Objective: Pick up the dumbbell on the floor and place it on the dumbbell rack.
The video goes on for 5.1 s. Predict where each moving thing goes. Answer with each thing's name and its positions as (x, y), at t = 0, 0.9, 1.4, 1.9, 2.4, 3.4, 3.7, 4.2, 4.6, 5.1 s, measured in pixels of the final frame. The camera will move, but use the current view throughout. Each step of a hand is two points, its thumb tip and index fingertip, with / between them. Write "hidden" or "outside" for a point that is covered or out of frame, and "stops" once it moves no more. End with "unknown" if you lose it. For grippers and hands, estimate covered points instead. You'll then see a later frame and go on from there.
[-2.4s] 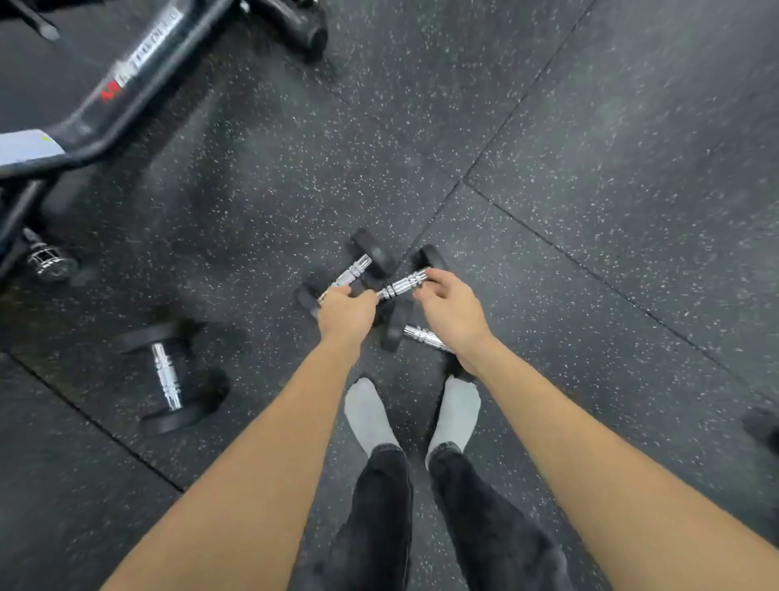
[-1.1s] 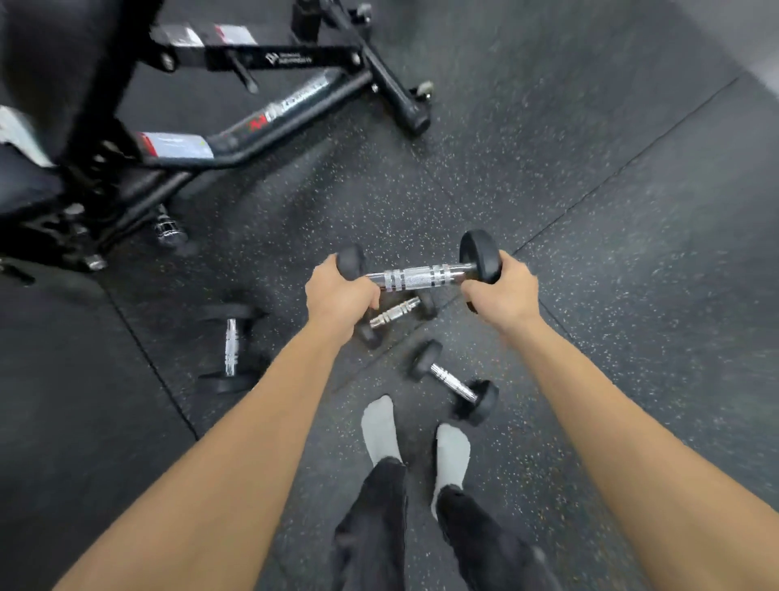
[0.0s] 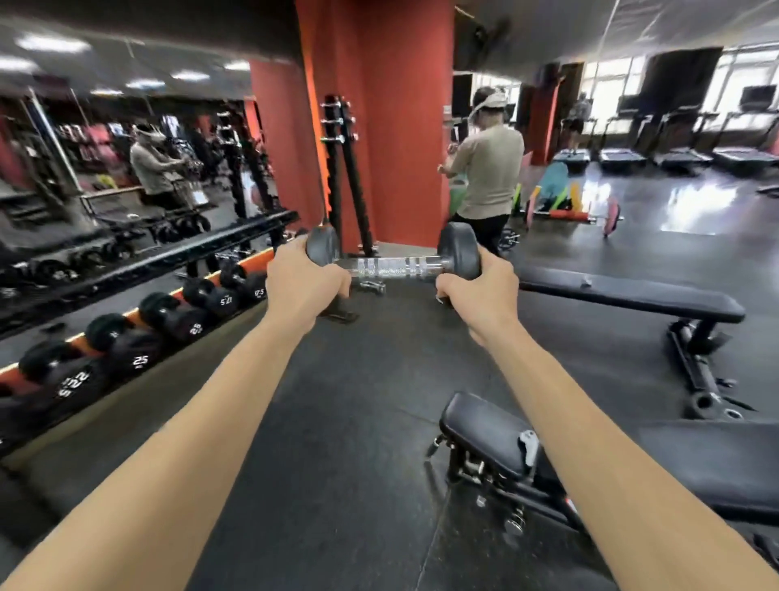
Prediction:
small black dumbbell with chrome handle: (392, 267) (255, 152) (224, 175) (229, 178) (242, 176) (272, 172) (272, 174) (274, 190) (277, 197) (280, 196)
left hand: (344, 286)/(328, 257) (227, 175)/(218, 156) (206, 190)/(191, 167) (217, 191)/(213, 176) (235, 186)/(230, 175) (266, 180)/(265, 175) (268, 183)/(270, 179) (270, 198)/(273, 197) (273, 206)/(276, 204) (279, 204)/(275, 205)
right hand: (441, 287)/(443, 268) (296, 170)/(296, 157) (258, 187)/(256, 177) (255, 191)/(254, 183) (262, 188)/(261, 182) (285, 182)/(286, 181) (284, 185)/(286, 185) (283, 202)/(285, 201) (285, 205)/(287, 207) (288, 204)/(291, 205)

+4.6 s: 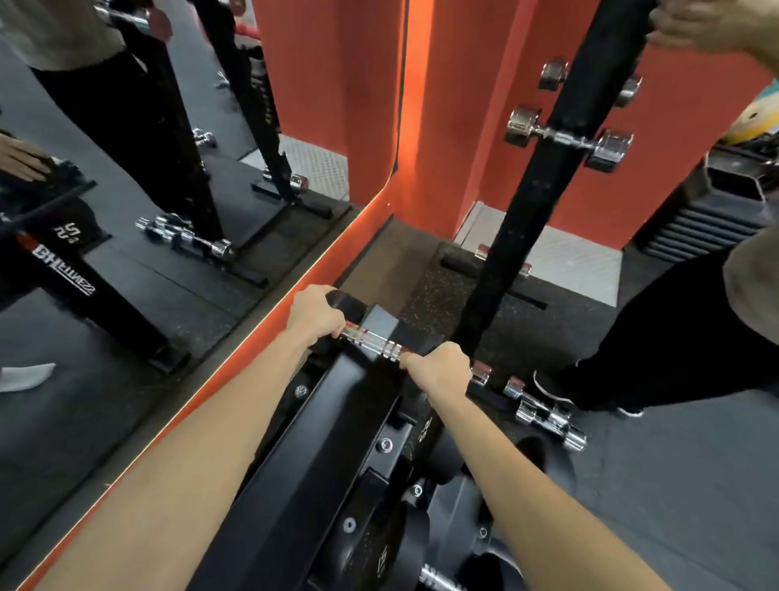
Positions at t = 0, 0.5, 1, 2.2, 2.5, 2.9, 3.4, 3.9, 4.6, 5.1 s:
small black dumbbell with chrome handle: (372, 342) (396, 354) (424, 372) stops
left hand: (335, 336)/(340, 299) (367, 334)/(339, 316) (684, 462)/(663, 439) unknown
right hand: (402, 353)/(416, 365) (429, 370)/(440, 373) (735, 504)/(729, 484) unknown

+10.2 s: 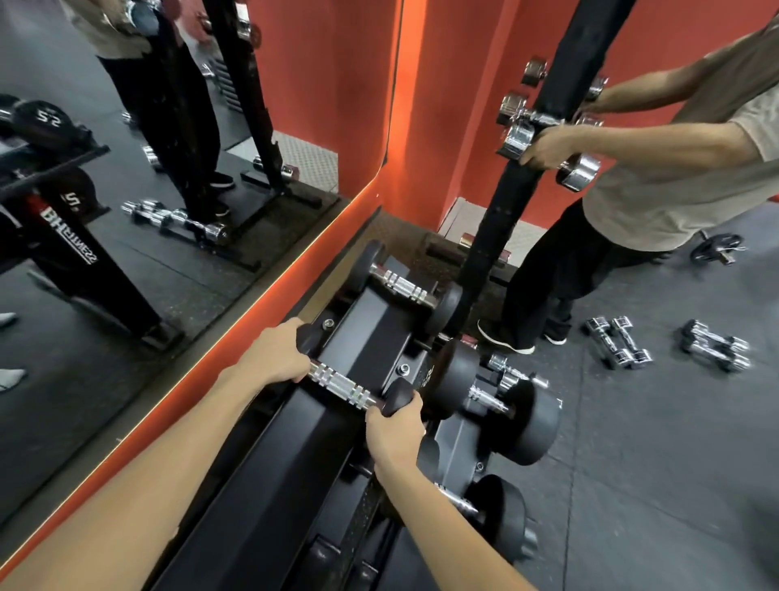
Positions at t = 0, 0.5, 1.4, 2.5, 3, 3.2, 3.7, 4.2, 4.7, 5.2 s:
left hand: (294, 376)/(307, 338) (451, 328)/(458, 300) unknown
right hand: (377, 408)/(407, 389) (493, 360)/(495, 347) unknown

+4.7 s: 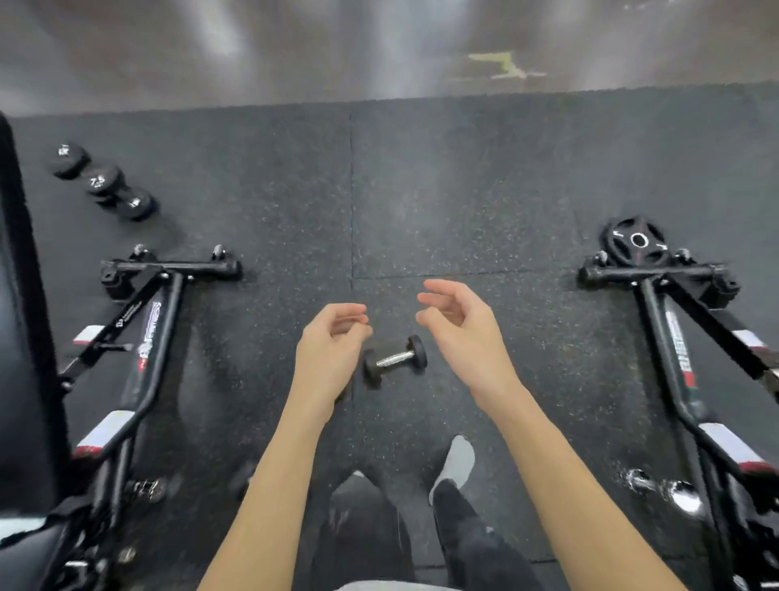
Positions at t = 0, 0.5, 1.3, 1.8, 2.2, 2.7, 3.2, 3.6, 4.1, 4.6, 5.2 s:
thicker black dumbbell with chrome handle: (396, 359) (396, 359) (394, 357) (387, 345) (348, 292) (75, 182) hidden hidden hidden hidden hidden
left hand: (363, 331)/(367, 312) (371, 328)/(361, 318) (379, 365)/(368, 360) (375, 358)/(365, 350) (336, 316)/(308, 305) (58, 272)/outside unknown
right hand: (422, 316)/(420, 286) (393, 309)/(405, 294) (410, 353)/(413, 347) (408, 338)/(405, 330) (376, 275)/(363, 255) (152, 136)/(83, 58) unknown

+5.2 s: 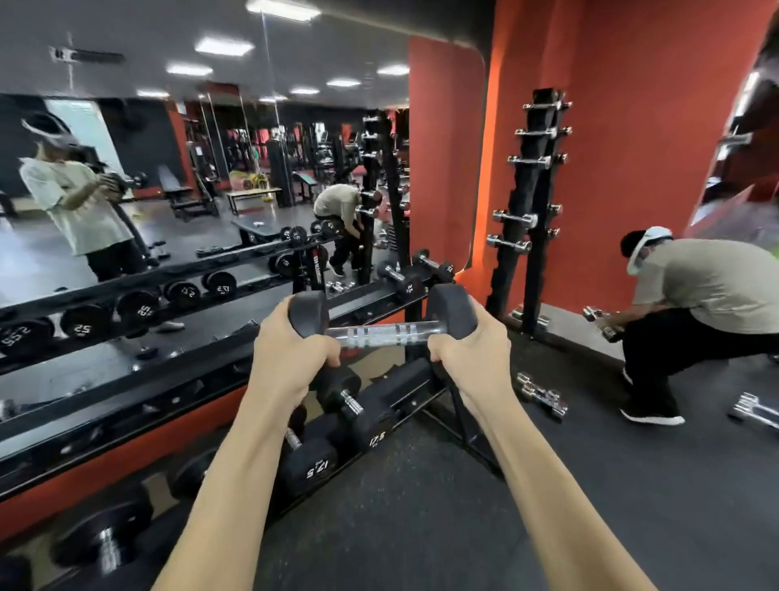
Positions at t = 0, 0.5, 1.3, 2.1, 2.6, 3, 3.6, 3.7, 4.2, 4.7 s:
thicker black dumbbell with chrome handle: (383, 334) (372, 258) (365, 262) (360, 290) (359, 294) (359, 295) (358, 284) (358, 284) (358, 284) hidden
left hand: (338, 358)/(328, 305) (347, 268)/(338, 245) (348, 257)/(349, 248) (344, 278)/(351, 274) (343, 281)/(349, 274) (348, 277)/(347, 273) (357, 265)/(358, 261) (358, 265)/(359, 261) (430, 277)/(436, 274) (663, 376)/(683, 371)
right hand: (435, 348)/(437, 319) (398, 263)/(400, 243) (378, 264)/(382, 256) (368, 292)/(378, 293) (367, 293)/(375, 300) (367, 292)/(379, 303) (368, 273)/(379, 277) (371, 274)/(381, 278) (445, 292)/(450, 290) (690, 397)/(708, 391)

